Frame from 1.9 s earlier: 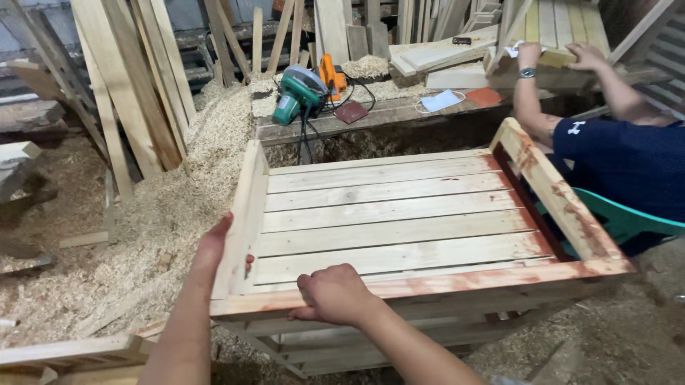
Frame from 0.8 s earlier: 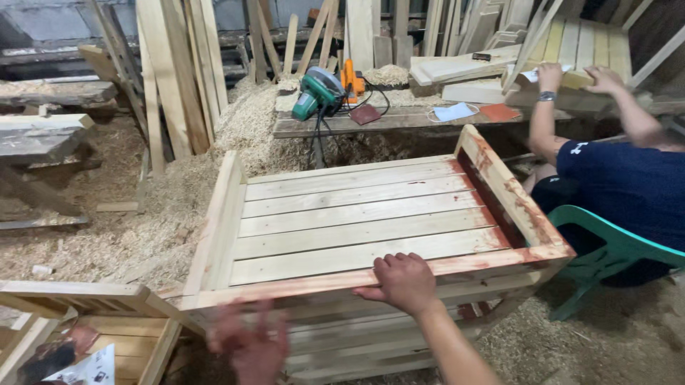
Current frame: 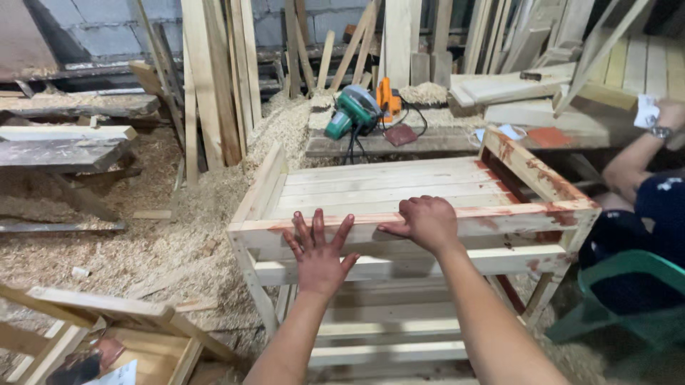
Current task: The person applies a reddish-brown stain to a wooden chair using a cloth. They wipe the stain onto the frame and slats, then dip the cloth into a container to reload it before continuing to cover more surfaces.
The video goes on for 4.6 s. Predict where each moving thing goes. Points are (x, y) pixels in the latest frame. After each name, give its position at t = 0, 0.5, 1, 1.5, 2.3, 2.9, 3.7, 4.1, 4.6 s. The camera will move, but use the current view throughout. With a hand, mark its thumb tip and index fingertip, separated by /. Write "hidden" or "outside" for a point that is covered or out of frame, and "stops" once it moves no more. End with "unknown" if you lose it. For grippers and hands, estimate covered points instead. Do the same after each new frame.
pale wooden slatted shelf rack: (405, 278) (394, 227) (384, 207) (388, 204) (397, 245) stops
left hand: (360, 255)/(352, 213) (344, 187)/(338, 148) (348, 167)/(335, 133) (348, 168)/(335, 128) (225, 285)/(228, 267) outside outside outside outside
right hand: (380, 229)/(409, 221) (377, 181)/(387, 146) (382, 188)/(380, 135) (379, 188)/(379, 136) (266, 282)/(256, 256) outside/(129, 372) outside outside outside

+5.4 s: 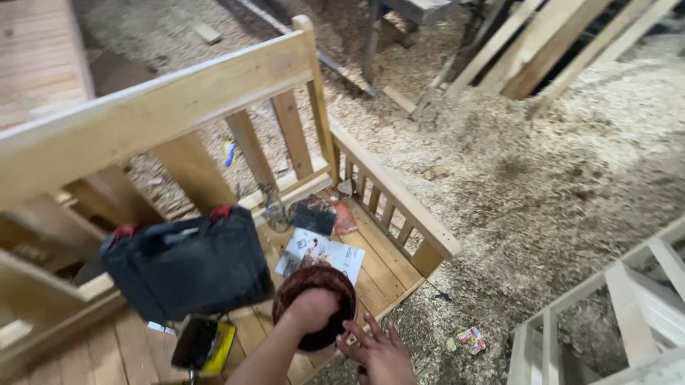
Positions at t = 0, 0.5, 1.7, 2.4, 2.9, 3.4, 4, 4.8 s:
left hand: (334, 316)/(338, 311) (346, 327)/(349, 327) (355, 330)/(360, 328) (354, 332)/(358, 330) (357, 334)/(362, 330) (355, 332)/(360, 328) (356, 328)/(361, 322) (347, 323)/(352, 316)
right hand: (370, 374)/(341, 343) (334, 350)/(366, 319) (332, 353)/(365, 322) (332, 353)/(366, 322) (333, 354)/(367, 322) (337, 352)/(367, 320) (337, 348)/(368, 318) (337, 322)/(349, 295)

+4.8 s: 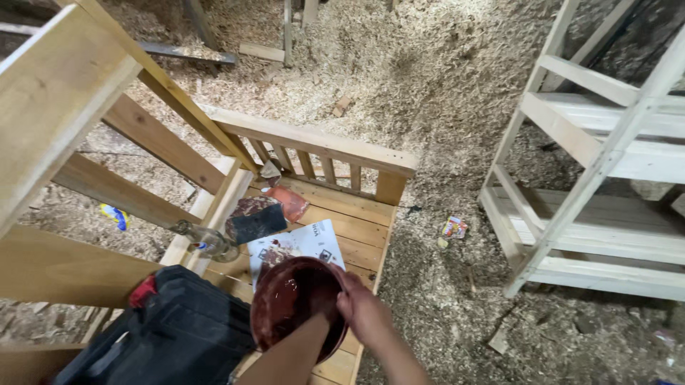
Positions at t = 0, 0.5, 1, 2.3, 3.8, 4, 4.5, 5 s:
left hand: (347, 290)/(347, 280) (346, 283)/(346, 272) (352, 283)/(353, 268) (328, 298)/(326, 289) (318, 278)/(315, 267) (306, 293)/(310, 274) (329, 278)/(326, 260) (317, 320)/(320, 312)
right hand: (340, 297)/(334, 265) (340, 290)/(335, 262) (341, 292)/(338, 266) (346, 292)/(344, 263) (335, 275)/(334, 258) (344, 271)/(336, 259) (340, 285)/(336, 267) (336, 284)/(331, 269)

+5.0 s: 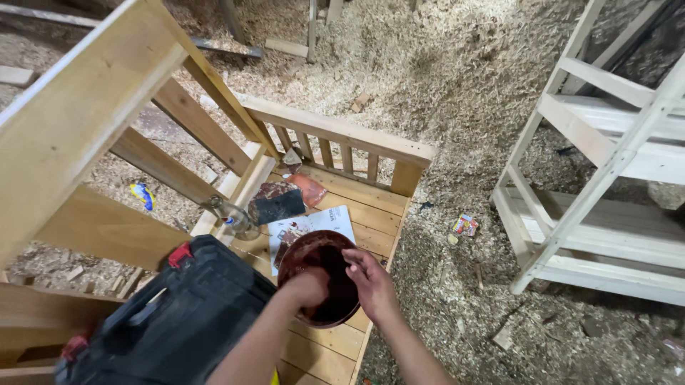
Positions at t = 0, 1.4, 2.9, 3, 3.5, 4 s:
reddish-brown stained cloth: hidden (322, 271) (325, 257) (325, 258) (324, 264) (333, 267)
left hand: (330, 298)/(333, 292) (322, 234)/(326, 223) (339, 254)/(341, 249) (340, 266)/(341, 258) (327, 236)/(322, 243) (329, 236)/(313, 237)
right hand: (350, 265)/(346, 252) (326, 316)/(331, 291) (340, 276)/(339, 267) (348, 265)/(343, 260) (349, 247)/(321, 250) (343, 250)/(334, 247)

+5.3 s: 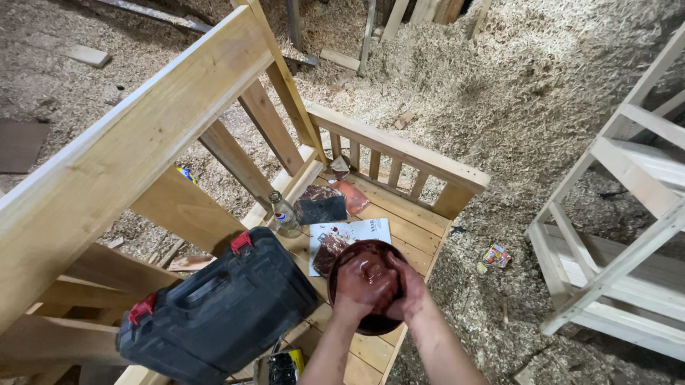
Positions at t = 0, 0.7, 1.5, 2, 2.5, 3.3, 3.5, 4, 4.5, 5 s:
reddish-brown stained cloth: (380, 282) (373, 285) (370, 285) (368, 290) (369, 297) (373, 285) (378, 275) (369, 283) (365, 287) (369, 294)
left hand: (395, 272)/(383, 262) (363, 256)/(361, 255) (385, 253)/(398, 255) (410, 277)/(415, 283) (410, 302)/(413, 306) (397, 256)/(405, 265) (364, 245)/(382, 247) (369, 258)/(386, 255) (376, 264)/(395, 282) (362, 265)/(379, 267)
right hand: (388, 252)/(370, 258) (388, 260)/(383, 256) (363, 275)/(367, 267) (362, 303)/(365, 291) (357, 329)/(351, 316) (362, 281)/(371, 268) (392, 245)/(392, 255) (367, 266)/(370, 253) (361, 284)/(362, 274) (365, 289)/(365, 276)

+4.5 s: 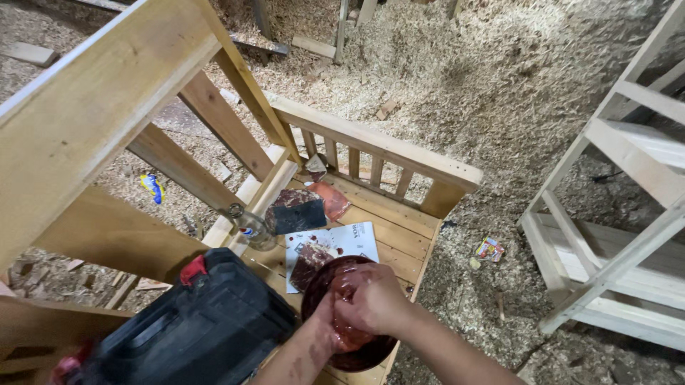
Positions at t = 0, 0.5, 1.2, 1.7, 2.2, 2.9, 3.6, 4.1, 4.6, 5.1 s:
reddish-brown stained cloth: (345, 303) (349, 312) (604, 345) outside outside outside outside outside outside outside
left hand: (357, 274)/(378, 292) (341, 276)/(360, 276) (615, 344)/(585, 302) outside outside outside outside outside outside outside
right hand: (339, 302)/(339, 289) (342, 310)/(342, 294) (607, 301)/(590, 303) outside outside outside outside outside outside outside

